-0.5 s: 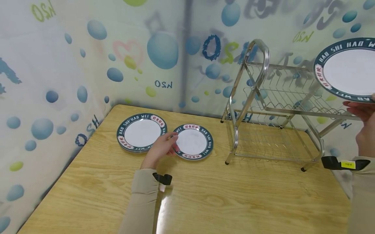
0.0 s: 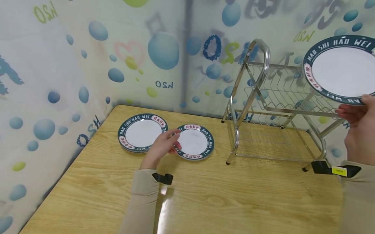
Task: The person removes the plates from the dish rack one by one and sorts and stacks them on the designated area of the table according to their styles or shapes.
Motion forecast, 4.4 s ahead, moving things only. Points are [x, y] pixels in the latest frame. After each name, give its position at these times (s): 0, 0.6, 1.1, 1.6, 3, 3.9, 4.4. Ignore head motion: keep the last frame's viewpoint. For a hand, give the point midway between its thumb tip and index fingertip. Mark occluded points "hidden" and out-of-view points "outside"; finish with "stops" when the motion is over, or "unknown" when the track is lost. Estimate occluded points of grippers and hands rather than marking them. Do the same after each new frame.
white plate with dark green lettered rim: [344, 70] [331, 79] [312, 88] [301, 93] [266, 98] [246, 101] [233, 105]
left hand: [176, 132] [178, 129] [178, 127] [178, 125] [180, 122] [184, 121] [193, 126]
right hand: [359, 96] [347, 106] [321, 113] [307, 119] [274, 124] [256, 124] [244, 125]

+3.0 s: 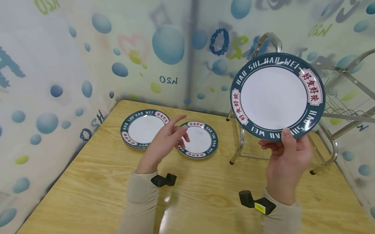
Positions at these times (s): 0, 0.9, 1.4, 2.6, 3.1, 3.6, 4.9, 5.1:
white plate with dark green lettered rim: [276, 98] [254, 100] [240, 103] [221, 110] [214, 114] [209, 116] [201, 120] [200, 122]
left hand: [183, 121] [187, 120] [196, 125] [187, 119] [185, 118] [182, 117] [176, 118] [175, 119]
right hand: [284, 126] [264, 125] [251, 125] [235, 127] [227, 130] [223, 128] [218, 127] [217, 128]

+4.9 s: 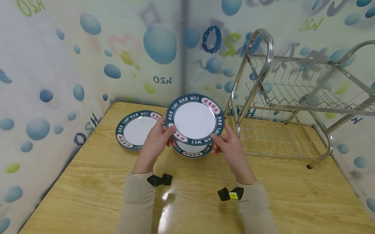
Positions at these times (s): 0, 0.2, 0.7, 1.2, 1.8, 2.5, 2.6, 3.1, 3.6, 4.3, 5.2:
white plate with dark green lettered rim: [195, 120] [195, 122] [193, 124] [193, 127] [193, 130] [193, 134] [193, 135] [193, 136] stops
left hand: [170, 118] [169, 120] [169, 125] [171, 129] [171, 133] [174, 138] [174, 138] [174, 138] [172, 139] stops
right hand: [212, 126] [211, 127] [209, 130] [209, 132] [209, 135] [208, 140] [208, 140] [209, 141] [207, 142] stops

